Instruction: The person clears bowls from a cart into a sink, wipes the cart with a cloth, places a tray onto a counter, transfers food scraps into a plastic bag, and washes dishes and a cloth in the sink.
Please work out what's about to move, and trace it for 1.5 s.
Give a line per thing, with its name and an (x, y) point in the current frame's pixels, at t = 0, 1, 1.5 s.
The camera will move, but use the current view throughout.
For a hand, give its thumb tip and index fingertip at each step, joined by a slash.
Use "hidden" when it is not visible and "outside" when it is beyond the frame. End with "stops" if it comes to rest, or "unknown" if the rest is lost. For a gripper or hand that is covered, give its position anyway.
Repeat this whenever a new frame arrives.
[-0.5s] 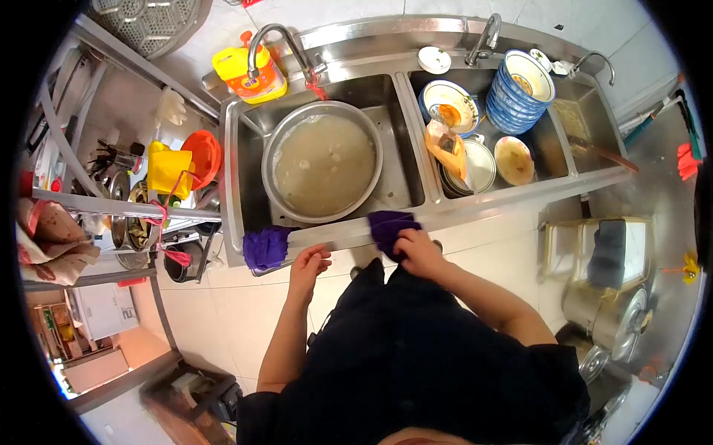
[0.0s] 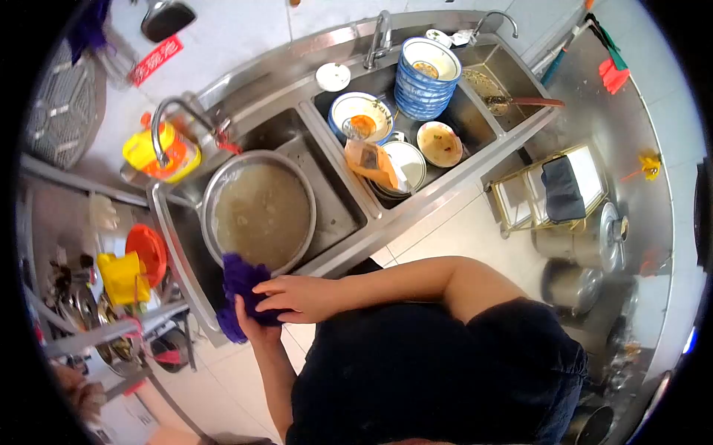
purple cloth: (248, 287) (285, 205) (280, 225)
left hand: (235, 296)/(248, 275) (266, 188)/(283, 185) (261, 213)/(274, 208)
right hand: (284, 314)/(263, 305) (417, 108)/(431, 86) (419, 161)/(420, 159)

